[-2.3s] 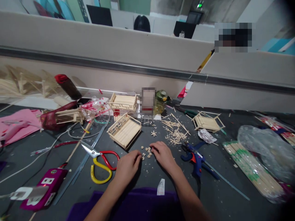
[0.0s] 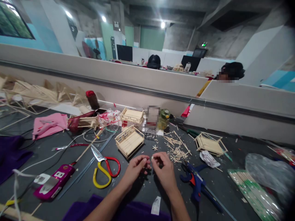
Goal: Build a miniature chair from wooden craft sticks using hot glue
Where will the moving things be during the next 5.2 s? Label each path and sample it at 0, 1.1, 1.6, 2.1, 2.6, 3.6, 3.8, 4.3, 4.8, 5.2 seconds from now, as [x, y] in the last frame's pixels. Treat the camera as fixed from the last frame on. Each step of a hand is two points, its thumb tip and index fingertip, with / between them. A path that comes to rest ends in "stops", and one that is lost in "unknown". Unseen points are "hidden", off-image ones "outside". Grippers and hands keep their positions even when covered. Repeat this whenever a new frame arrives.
tiny wooden ornament piece: [152, 158] [146, 161] [146, 162] [144, 164] [145, 164] [145, 163] [145, 163] [144, 164] [143, 164] [142, 168]
left hand: [147, 159]/[150, 159] [147, 161]/[148, 163] [146, 163]/[147, 166] [146, 166]/[149, 163] [146, 167]/[148, 162] [146, 165]/[148, 162] [146, 166]/[147, 163] [146, 166]/[147, 163] [145, 166]/[146, 165] [144, 170]/[145, 172]
right hand: [154, 159]/[153, 158] [149, 164]/[145, 158] [147, 164]/[147, 161] [146, 164]/[146, 163] [147, 165]/[145, 162] [146, 164]/[148, 162] [146, 165]/[148, 163] [147, 165]/[146, 163] [145, 166]/[145, 165] [144, 169]/[141, 167]

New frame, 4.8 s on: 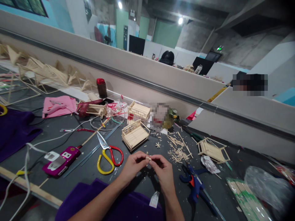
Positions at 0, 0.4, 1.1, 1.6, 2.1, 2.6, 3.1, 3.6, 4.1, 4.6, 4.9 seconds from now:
tiny wooden ornament piece: [148, 158] [146, 162] [145, 163] [143, 164] [145, 160] [146, 160] [146, 160] [147, 159] [146, 159] stops
left hand: [151, 160]/[151, 160] [149, 164]/[149, 166] [147, 166]/[147, 167] [145, 166]/[144, 164] [146, 162]/[143, 159] [148, 162]/[145, 158] [147, 161]/[146, 159] [148, 162]/[148, 158] [147, 159]/[147, 159] [147, 159]/[147, 159] [145, 159]/[145, 160]
right hand: [150, 160]/[150, 159] [149, 163]/[146, 160] [148, 165]/[143, 163] [146, 164]/[143, 164] [146, 161]/[145, 161] [148, 160]/[147, 160] [148, 160]/[148, 159] [149, 160]/[148, 159] [148, 160]/[146, 160] [146, 161]/[146, 158] [144, 161]/[144, 158]

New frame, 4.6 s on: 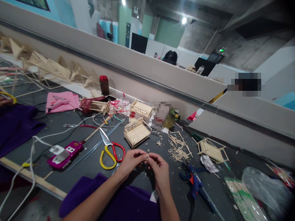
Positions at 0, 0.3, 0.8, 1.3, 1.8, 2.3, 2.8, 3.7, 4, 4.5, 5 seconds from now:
tiny wooden ornament piece: [147, 156] [147, 155] [138, 152] [127, 151] [120, 150] [124, 143] [123, 137] hidden hidden hidden hidden
left hand: [149, 155]/[149, 156] [148, 155]/[147, 156] [138, 153]/[139, 153] [126, 155]/[126, 151] [121, 153]/[124, 145] [122, 147]/[125, 143] [126, 141]/[125, 138] [128, 139]/[128, 137] stops
right hand: [148, 158]/[148, 155] [147, 158]/[147, 155] [138, 155]/[139, 152] [126, 153]/[127, 151] [119, 152]/[123, 150] [124, 145]/[126, 141] [133, 137]/[134, 135] [125, 139]/[127, 139] stops

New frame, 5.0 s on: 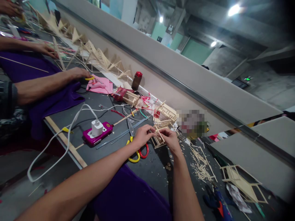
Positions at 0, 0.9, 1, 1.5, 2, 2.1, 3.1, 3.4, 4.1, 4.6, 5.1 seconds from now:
miniature stick chair with slatted seat and railing: [160, 134] [160, 134] [160, 134] [160, 134] [160, 134] [160, 134] [160, 134] [160, 134] [180, 145] [182, 145] [182, 145]
short thin wooden stick: [160, 134] [160, 133] [160, 133] [159, 133] [160, 134] [160, 134] [158, 131] [168, 138] hidden hidden hidden
left hand: [155, 134]/[155, 132] [155, 135]/[156, 133] [155, 135]/[156, 133] [154, 135]/[156, 133] [154, 134]/[156, 133] [154, 133]/[156, 133] [156, 134]/[157, 132] [166, 142]/[166, 142] [184, 150]/[187, 146] [179, 150]/[195, 142] [179, 147]/[192, 144]
right hand: [157, 134]/[157, 133] [157, 134]/[157, 134] [157, 134]/[157, 134] [157, 134]/[158, 135] [157, 134]/[159, 135] [157, 133]/[159, 135] [159, 133]/[159, 134] [168, 141]/[168, 141] [191, 147]/[191, 148] [194, 150]/[194, 151] [196, 149]/[197, 151]

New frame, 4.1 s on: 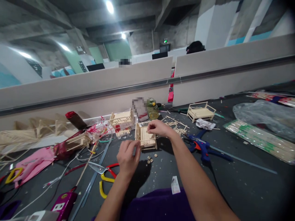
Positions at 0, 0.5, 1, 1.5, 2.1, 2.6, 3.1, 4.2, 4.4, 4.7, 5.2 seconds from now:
left hand: [140, 144]/[140, 139] [143, 144]/[145, 128] [142, 142]/[146, 131] [142, 143]/[145, 130] [141, 142]/[145, 129] [141, 141]/[146, 129] [141, 141]/[147, 131] [141, 142]/[148, 135] stops
right hand: [149, 133]/[149, 133] [148, 136]/[147, 137] [149, 133]/[149, 134] [148, 133]/[148, 133] [148, 141]/[147, 141] [148, 133]/[147, 133] [150, 129]/[147, 130] [137, 168]/[137, 167] [149, 152]/[147, 150] [146, 150]/[143, 148] [145, 148]/[145, 151]

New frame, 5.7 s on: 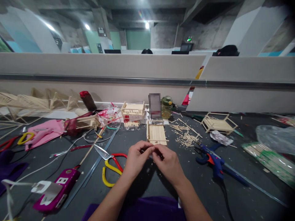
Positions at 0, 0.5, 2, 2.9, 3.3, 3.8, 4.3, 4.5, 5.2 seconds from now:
miniature stick chair with slatted seat and railing: [157, 134] [157, 134] [157, 134] [157, 134] [157, 134] [156, 135] [150, 136] stops
small star-shaped stick ornament: hidden hidden hidden hidden hidden hidden [163, 136] [163, 136] [170, 137]
left hand: [155, 148]/[154, 147] [151, 145]/[150, 141] [152, 146]/[149, 144] [158, 165]/[160, 161] [147, 152]/[146, 152] [150, 147]/[146, 138] [147, 146]/[141, 137] [148, 146]/[141, 136] [147, 147]/[139, 133]
right hand: [155, 153]/[150, 151] [163, 142]/[163, 139] [173, 152]/[172, 155] [156, 138]/[155, 136] [162, 134]/[160, 134] [169, 150]/[166, 151] [169, 142]/[164, 139] [169, 135]/[166, 134] [172, 139]/[167, 136]

